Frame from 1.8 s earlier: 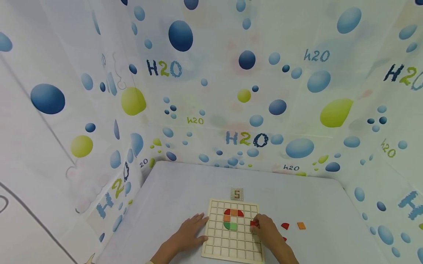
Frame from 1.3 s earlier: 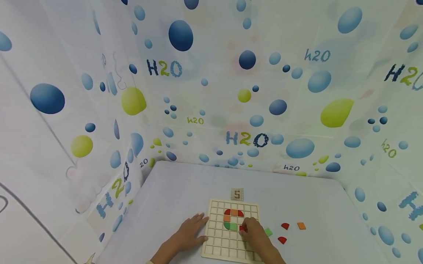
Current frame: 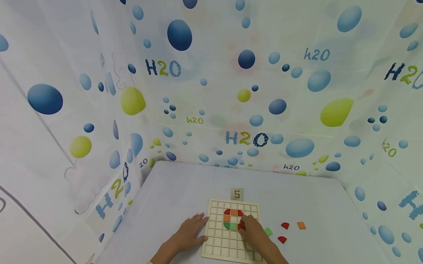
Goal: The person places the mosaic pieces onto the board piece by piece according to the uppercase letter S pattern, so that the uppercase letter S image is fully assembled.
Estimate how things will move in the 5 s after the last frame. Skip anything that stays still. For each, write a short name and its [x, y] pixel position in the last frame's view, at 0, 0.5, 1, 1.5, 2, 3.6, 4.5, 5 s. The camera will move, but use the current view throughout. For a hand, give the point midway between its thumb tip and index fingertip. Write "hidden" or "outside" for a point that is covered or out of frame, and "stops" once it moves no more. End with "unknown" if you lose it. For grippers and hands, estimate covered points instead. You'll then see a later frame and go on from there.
green square mosaic piece: [268, 232] [268, 232] [267, 231] [268, 233] [267, 234] [241, 235] stops
right hand: [234, 228] [236, 227] [259, 231] [261, 234] [262, 235] [234, 237] [235, 239] [241, 236]

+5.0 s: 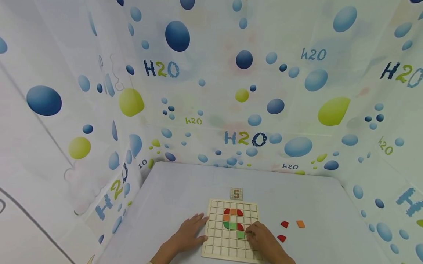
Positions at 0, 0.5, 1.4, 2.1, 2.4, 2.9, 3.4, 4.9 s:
red quarter-circle mosaic piece: [284, 224] [284, 224] [282, 226] [281, 227] [281, 227] [269, 226] [244, 235] [241, 242]
right hand: [240, 235] [274, 223] [275, 228] [273, 228] [273, 228] [262, 228] [237, 237] [233, 245]

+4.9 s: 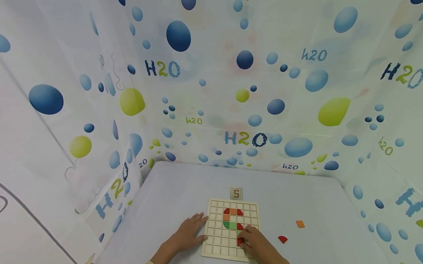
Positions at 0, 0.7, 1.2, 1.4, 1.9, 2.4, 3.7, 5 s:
right hand: [233, 244] [233, 243] [232, 244] [232, 246] [233, 244] [232, 247] [236, 245] [294, 226]

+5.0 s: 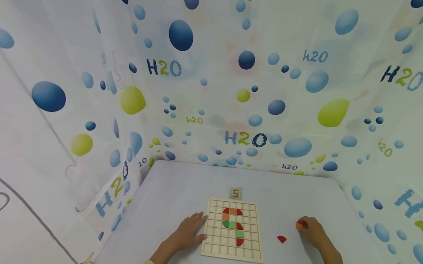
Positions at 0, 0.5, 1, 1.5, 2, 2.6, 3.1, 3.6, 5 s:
orange square mosaic piece: [299, 226] [290, 222] [254, 228] [234, 240] stops
right hand: [294, 226] [284, 223] [248, 227] [228, 240] [225, 244] [226, 244] [265, 232] [274, 237] [272, 238]

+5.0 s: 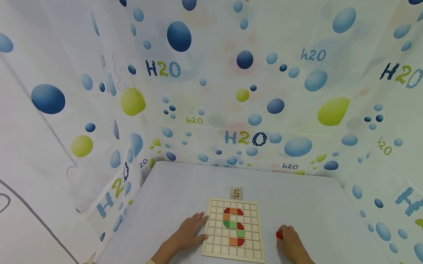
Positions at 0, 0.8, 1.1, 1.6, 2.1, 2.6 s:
red quarter-circle mosaic piece: [279, 235] [277, 234] [265, 228] [229, 232] [224, 239] [223, 241]
right hand: [273, 238] [270, 237] [257, 231] [221, 235] [217, 243] [215, 241]

